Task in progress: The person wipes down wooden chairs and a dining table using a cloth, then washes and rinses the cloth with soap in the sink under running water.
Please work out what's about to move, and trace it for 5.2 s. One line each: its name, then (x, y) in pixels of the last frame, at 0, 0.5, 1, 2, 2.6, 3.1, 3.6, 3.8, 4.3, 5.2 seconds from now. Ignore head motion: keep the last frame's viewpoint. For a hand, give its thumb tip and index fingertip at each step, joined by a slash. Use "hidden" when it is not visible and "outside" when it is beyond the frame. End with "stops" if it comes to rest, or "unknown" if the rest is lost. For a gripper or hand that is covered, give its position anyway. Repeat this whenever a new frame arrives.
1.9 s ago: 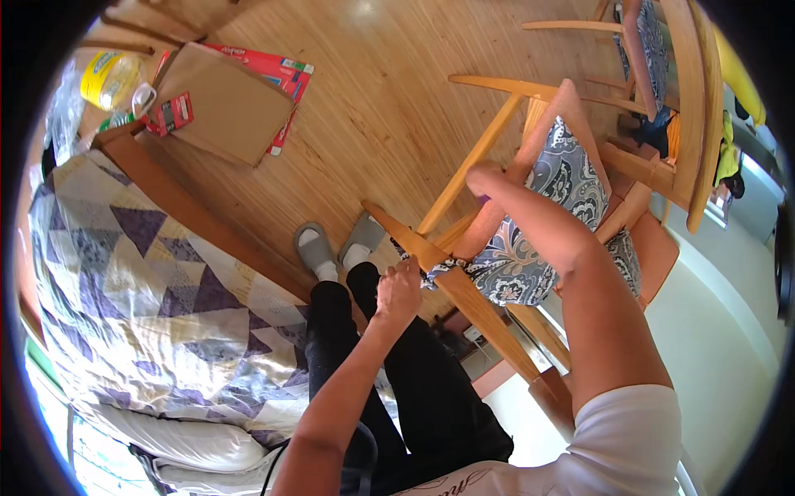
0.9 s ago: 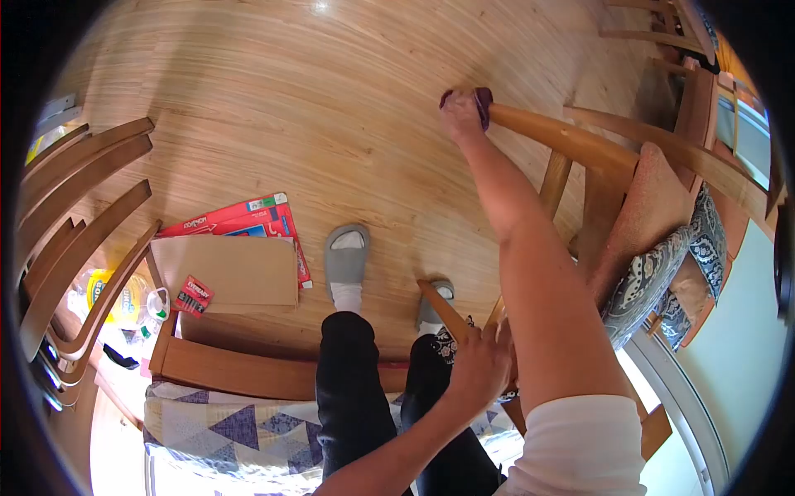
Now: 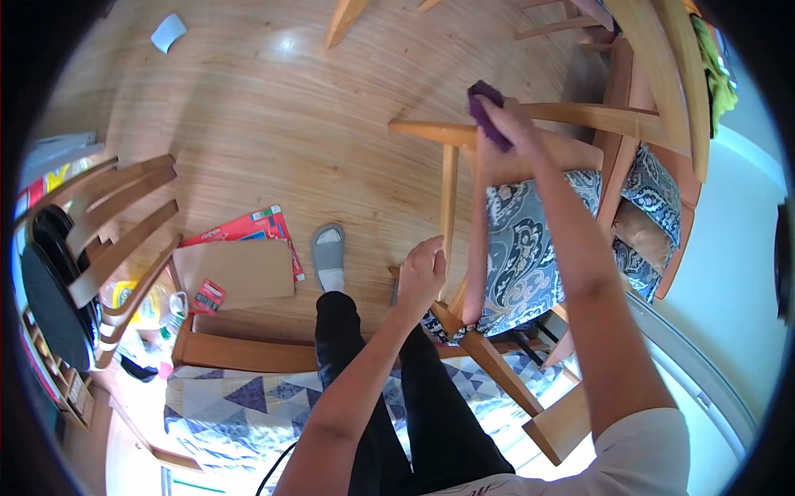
purple cloth: (488, 112) (399, 247) (504, 178) (457, 150) (508, 203) (505, 219) (508, 196) (526, 185) (417, 171) (373, 190)
wooden chair with paisley cushion: (522, 248) (507, 264) (474, 259) (477, 261) (496, 250) (499, 248) (498, 252) (496, 256) (500, 253) (507, 256)
left hand: (440, 251)/(440, 236) (448, 256)/(385, 228) (436, 254)/(385, 230) (447, 247)/(432, 229) (451, 243)/(433, 226) (454, 241)/(434, 230) (455, 239)/(437, 226) (452, 235)/(438, 222) (453, 248)/(431, 223) (439, 262)/(404, 226)
right hand: (474, 95)/(486, 107) (401, 231)/(408, 229) (493, 184)/(503, 174) (459, 153)/(456, 145) (550, 195)/(548, 191) (569, 239)/(569, 235) (577, 238)/(577, 233) (563, 193)/(563, 183) (412, 169)/(428, 171) (395, 223)/(390, 206)

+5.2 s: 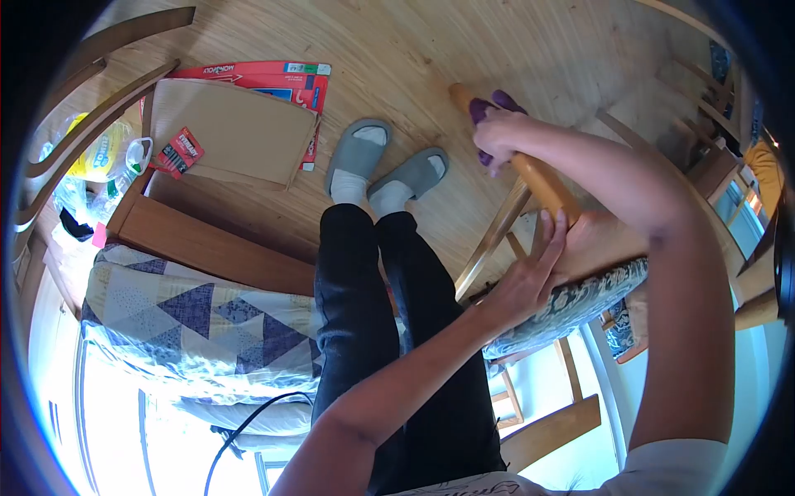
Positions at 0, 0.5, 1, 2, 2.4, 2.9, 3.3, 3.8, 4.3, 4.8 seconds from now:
purple cloth: (492, 118) (541, 180) (551, 211) (580, 138) (539, 250) (458, 307) (446, 410) (482, 485) (500, 467) outside
wooden chair with paisley cushion: (578, 279) (591, 282) (591, 282) (591, 282) (597, 297) (592, 315) (604, 390) (591, 462) (593, 450) (623, 441)
left hand: (559, 272)/(557, 208) (485, 287)/(490, 271) (453, 275)/(458, 264) (547, 253)/(549, 236) (636, 254)/(650, 207) (611, 247)/(643, 202) (626, 333)/(655, 299) (682, 447)/(701, 423) (573, 459)/(583, 431) (693, 399)/(701, 373)
right hand: (499, 175)/(497, 149) (510, 202)/(507, 192) (559, 214)/(553, 208) (554, 139)/(556, 130) (528, 248)/(548, 236) (457, 305)/(470, 295) (464, 405)/(460, 396) (508, 483)/(504, 472) (533, 463)/(522, 454) (518, 484)/(504, 481)

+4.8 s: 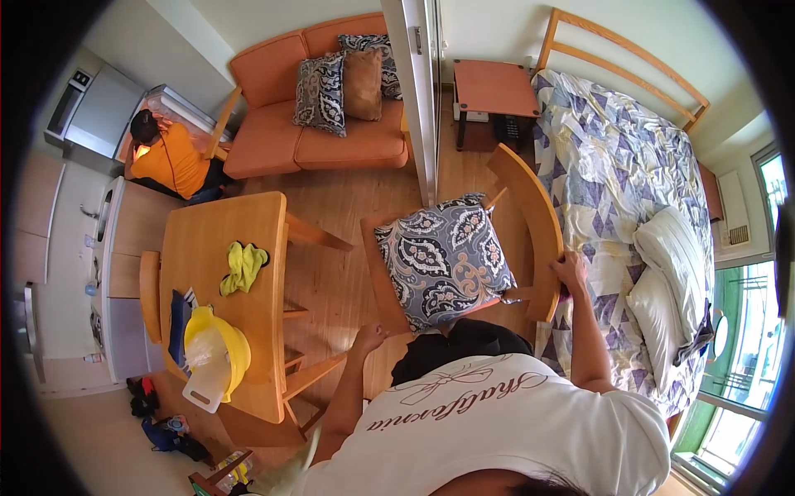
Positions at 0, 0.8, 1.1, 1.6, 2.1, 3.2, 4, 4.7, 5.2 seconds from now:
purple cloth: (563, 290) hidden hidden (561, 323) (263, 184) (159, 230) (166, 252) (160, 226) (159, 233)
wooden chair with paisley cushion: (441, 263) (455, 249) (458, 247) (456, 247) (405, 258) stops
yellow-green cloth: (242, 267) (242, 267) (242, 267) (242, 267) (242, 267) (242, 267) (240, 292) (222, 285) (222, 285)
left hand: (390, 329)/(383, 325) (378, 279)/(375, 272) (378, 285)/(375, 277) (337, 259)/(336, 253) (228, 205)/(211, 211) (225, 216)/(216, 219) (201, 271)/(197, 276) (195, 221)/(183, 236) (201, 202)/(183, 223)
right hand: (549, 260)/(560, 258) (556, 295)/(565, 296) (555, 296)/(564, 297) (556, 290)/(571, 281) (260, 175)/(266, 168) (166, 233)/(162, 236) (174, 248)/(170, 250) (163, 226)/(159, 229) (157, 234)/(155, 237)

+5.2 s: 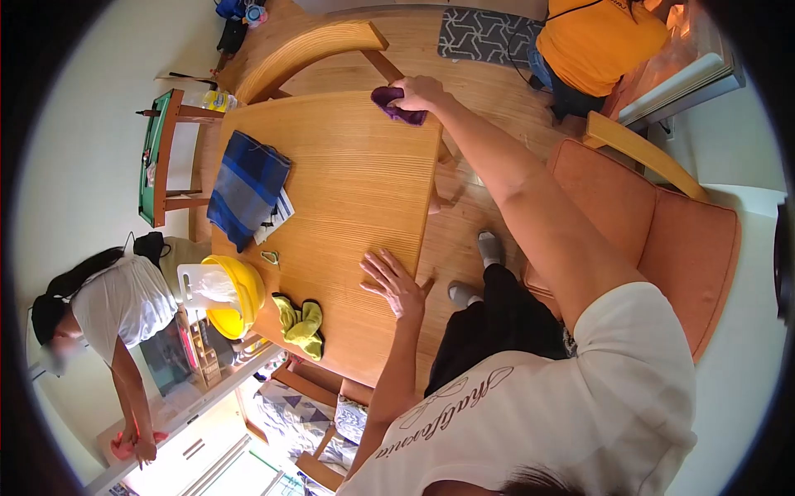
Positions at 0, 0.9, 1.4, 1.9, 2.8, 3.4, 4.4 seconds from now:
purple cloth: (397, 104) (420, 127) (279, 119) (288, 123) (238, 145) hidden (237, 193)
folded blue plaid cloth with papers: (250, 188) (250, 188) (246, 180) (253, 191) (384, 292) (311, 219) (359, 189)
left hand: (431, 274)/(381, 249) (381, 263)/(353, 243) (260, 195)/(269, 230) (261, 198)/(262, 212) (446, 295)/(445, 309) (347, 194)/(347, 217) (229, 292)/(238, 296)
right hand: (390, 104)/(391, 84) (411, 142)/(407, 116) (280, 135)/(267, 120) (300, 131)/(283, 127) (241, 157)/(227, 158) (313, 132)/(307, 140) (247, 199)/(236, 205)

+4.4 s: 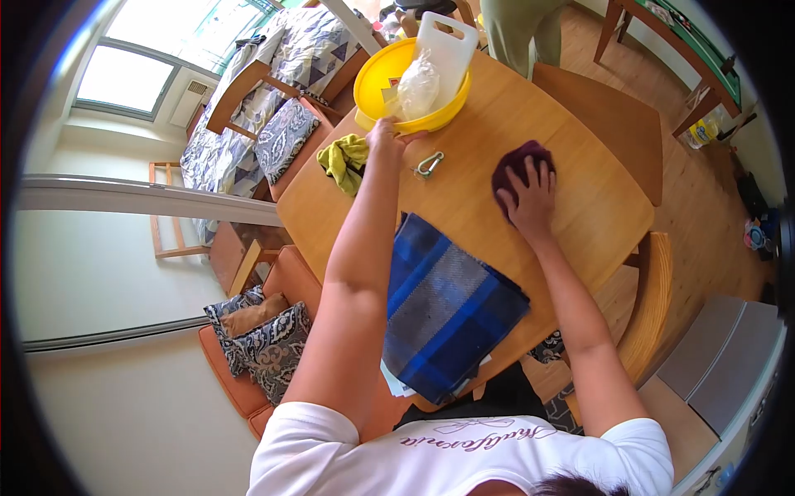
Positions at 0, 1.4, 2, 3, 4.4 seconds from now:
purple cloth: (522, 179) (395, 129) (521, 117) (542, 310) (644, 266)
yellow basin with cutting board and plastic bag: (411, 87) (331, 224) (336, 212) stops
wooden chair with orange seat: (559, 341) (559, 341) (559, 341) (559, 341) (574, 323)
left hand: (395, 111)/(393, 113) (319, 268)/(315, 257) (325, 270)/(338, 265) unknown
right hand: (503, 190)/(508, 169) (399, 151)/(387, 136) (514, 141)/(506, 119) (553, 319)/(547, 307) (642, 285)/(646, 269)

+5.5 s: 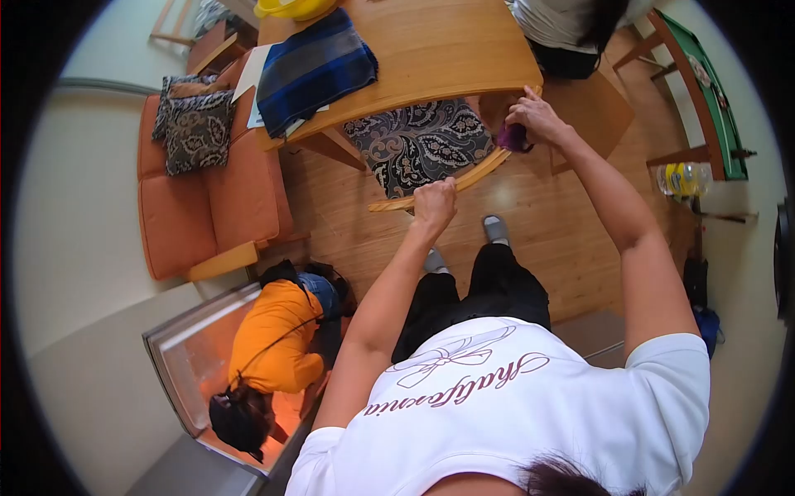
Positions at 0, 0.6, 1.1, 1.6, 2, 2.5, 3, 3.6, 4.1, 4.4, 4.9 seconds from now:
purple cloth: (513, 136) (486, 183) (461, 190) (489, 133) (403, 127) (459, 83) (376, 124) (479, 107) (491, 165) (484, 194) (479, 204)
gray paisley seat cushion: (420, 143) (419, 136) (425, 126) (415, 130) (415, 130) (417, 138) (389, 188) (421, 124) (444, 151) stops
left hand: (450, 192)/(447, 188) (403, 217)/(408, 205) (388, 184)/(384, 180) (465, 136)/(450, 143) (495, 144)/(489, 152) (458, 135)/(463, 132) (426, 152)/(407, 152) (452, 115)/(447, 106) (520, 179)/(514, 182) (482, 180)/(471, 191) (481, 181)/(470, 193)
right hand: (527, 133)/(510, 121) (502, 173)/(489, 168) (478, 186)/(469, 179) (477, 132)/(465, 139) (424, 125)/(418, 132) (467, 81)/(456, 80) (388, 136)/(376, 130) (484, 106)/(477, 112) (490, 162)/(483, 164) (489, 201)/(475, 192) (482, 206)/(474, 205)

